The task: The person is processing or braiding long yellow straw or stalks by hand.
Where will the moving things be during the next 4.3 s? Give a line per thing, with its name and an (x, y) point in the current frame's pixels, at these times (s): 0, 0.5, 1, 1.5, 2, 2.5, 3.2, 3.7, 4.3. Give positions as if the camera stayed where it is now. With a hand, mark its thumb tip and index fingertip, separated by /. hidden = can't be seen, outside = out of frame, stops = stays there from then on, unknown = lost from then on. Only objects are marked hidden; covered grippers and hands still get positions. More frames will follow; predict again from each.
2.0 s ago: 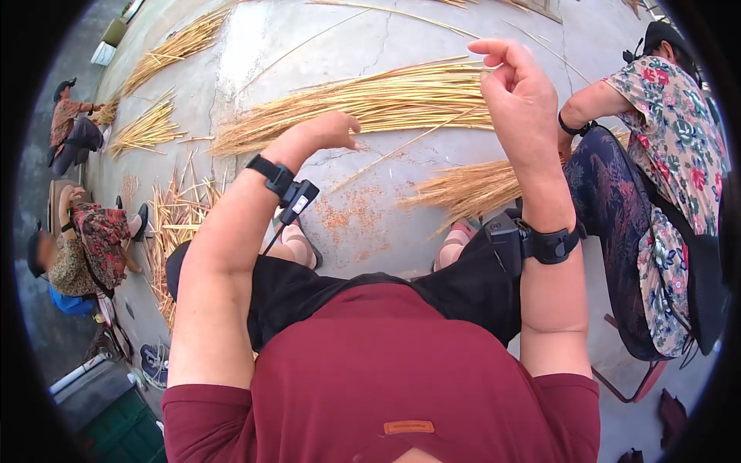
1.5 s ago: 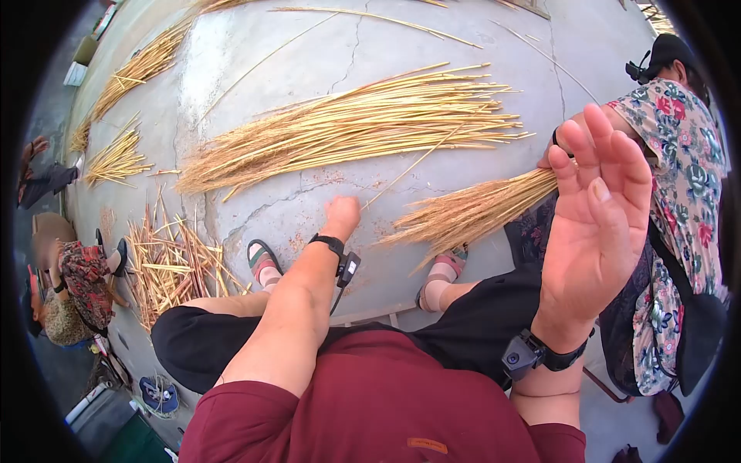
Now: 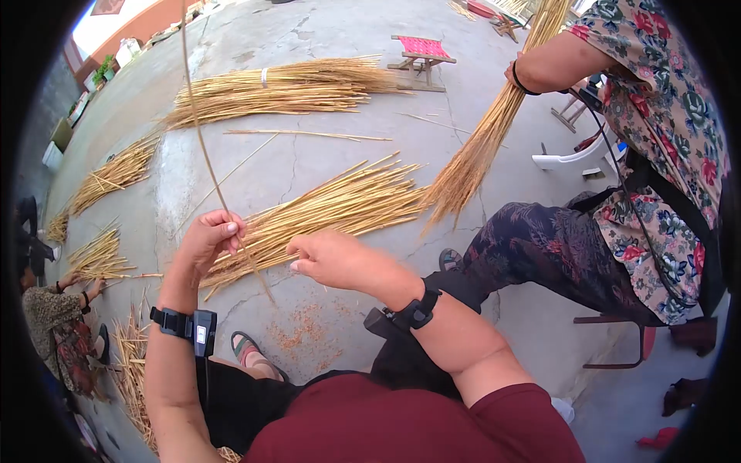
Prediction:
long yellow straw stalk with seed head: (206, 156) (265, 156) (325, 140) (314, 137) (301, 129) (299, 111) (323, 93) (289, 93) (285, 87)
left hand: (239, 224)/(241, 226) (294, 246)/(301, 247) (283, 205)/(293, 210) (299, 214)/(299, 213) (291, 210)/(295, 206) (293, 198)/(293, 198) (273, 203)/(274, 206) (283, 180)/(279, 173) (275, 172)/(274, 172)
right hand: (296, 263)/(293, 247) (280, 199)/(278, 201) (331, 138)/(326, 145) (326, 123)/(322, 131) (301, 140)/(301, 149) (300, 124)/(299, 134) (325, 97)/(321, 105) (297, 101)/(296, 109) (288, 100)/(288, 108)

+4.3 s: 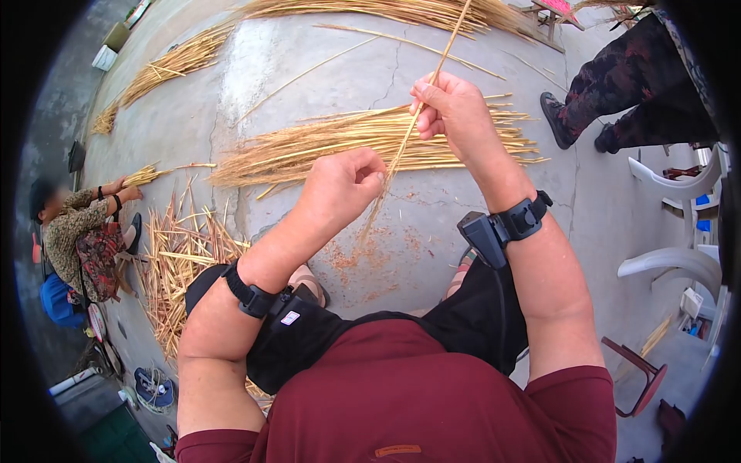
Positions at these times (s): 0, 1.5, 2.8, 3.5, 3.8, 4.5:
long yellow straw stalk with seed head: (437, 75) (425, 77) (431, 79) (427, 73) (423, 74) (413, 79)
left hand: (377, 174)/(374, 173) (355, 166)/(354, 169) (374, 164)/(376, 166) (373, 154)/(376, 153) (372, 158)/(374, 157) (368, 163)/(367, 162)
right hand: (418, 82)/(415, 93) (413, 80)/(406, 91) (426, 72)/(418, 83) (421, 72)/(407, 79) (412, 76)/(402, 84) (399, 82)/(392, 92)

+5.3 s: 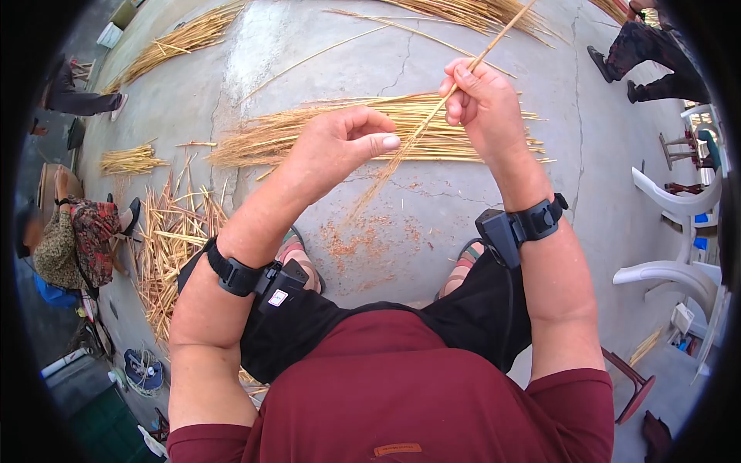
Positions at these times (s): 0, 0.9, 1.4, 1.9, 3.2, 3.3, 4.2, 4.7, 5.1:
long yellow straw stalk with seed head: (467, 72) (448, 78) (490, 74) (465, 72) (444, 87) (462, 78) (461, 78) (460, 79) (466, 77)
left hand: (384, 143)/(388, 128) (382, 153)/(379, 149) (350, 135)/(342, 137) (393, 149)/(396, 145) (378, 160)/(376, 162) (362, 161)/(358, 163) (389, 153)/(387, 151) (375, 148)/(377, 146) (390, 151)/(399, 141)
right hand: (462, 66)/(448, 71) (433, 77)/(424, 85) (495, 61)/(481, 61) (459, 70)/(443, 73) (434, 88)/(422, 94) (453, 77)/(440, 82) unknown

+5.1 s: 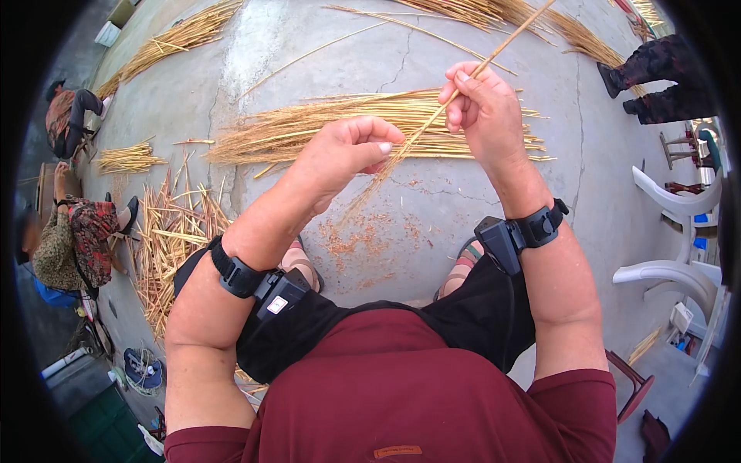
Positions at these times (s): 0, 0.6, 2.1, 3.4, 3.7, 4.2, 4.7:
long yellow straw stalk with seed head: (472, 76) (461, 79) (451, 88) (413, 122) (416, 128) (465, 124) (466, 125)
left hand: (394, 152)/(403, 141) (391, 148)/(392, 148) (405, 166)/(399, 171) (395, 185)/(392, 183) (386, 176)/(381, 175) (405, 184)/(411, 185) (422, 217)/(424, 210)
right hand: (463, 72)/(450, 75) (450, 80)/(436, 85) (429, 109)/(424, 113) (408, 175)/(416, 184) (408, 174)/(416, 186) (447, 141)/(446, 155) (449, 136)/(448, 150)

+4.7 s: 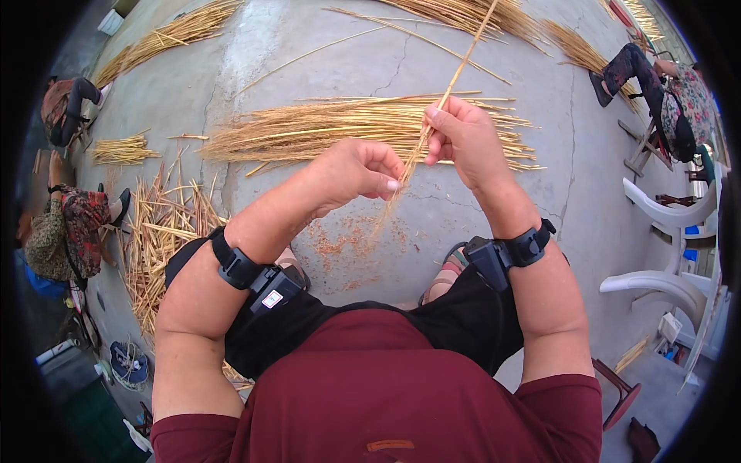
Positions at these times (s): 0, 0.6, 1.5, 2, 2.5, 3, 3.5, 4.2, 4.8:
long yellow straw stalk with seed head: (447, 95) (462, 74) (478, 59) (497, 75) (458, 79) (440, 89) (478, 82) (437, 83) (432, 74)
left hand: (398, 187)/(400, 180) (390, 169)/(393, 177) (339, 149)/(337, 158) (388, 139)/(392, 141) (404, 139)/(406, 132) (386, 138)/(386, 144) (391, 145)/(387, 151) (396, 159)/(396, 155) (393, 171)/(388, 171)
right hand: (429, 106)/(427, 119) (433, 108)/(432, 122) (440, 99)/(441, 110) (473, 81)/(470, 96) (433, 93)/(434, 105) (415, 109)/(417, 121) (459, 83)/(460, 102) (412, 107)/(414, 110) (405, 119)/(410, 123)

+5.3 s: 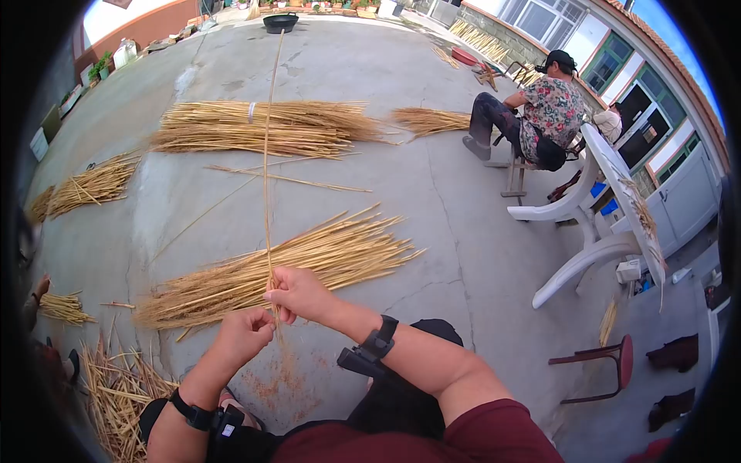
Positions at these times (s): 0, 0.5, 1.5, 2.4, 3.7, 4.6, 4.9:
long yellow straw stalk with seed head: (267, 226) (283, 220) (304, 233) (369, 199) (313, 226) (314, 222) (307, 230)
left hand: (271, 327)/(270, 330) (257, 317)/(258, 322) (269, 296)/(274, 293) (273, 333)/(273, 346) (247, 311)/(251, 311) (247, 294)/(255, 292) (251, 291)/(263, 300)
right hand: (266, 292)/(272, 295) (274, 281)/(279, 284) (287, 252)/(293, 257) (352, 202)/(345, 212) (314, 215)/(310, 223) (307, 218)/(306, 229) (301, 224)/(301, 236)

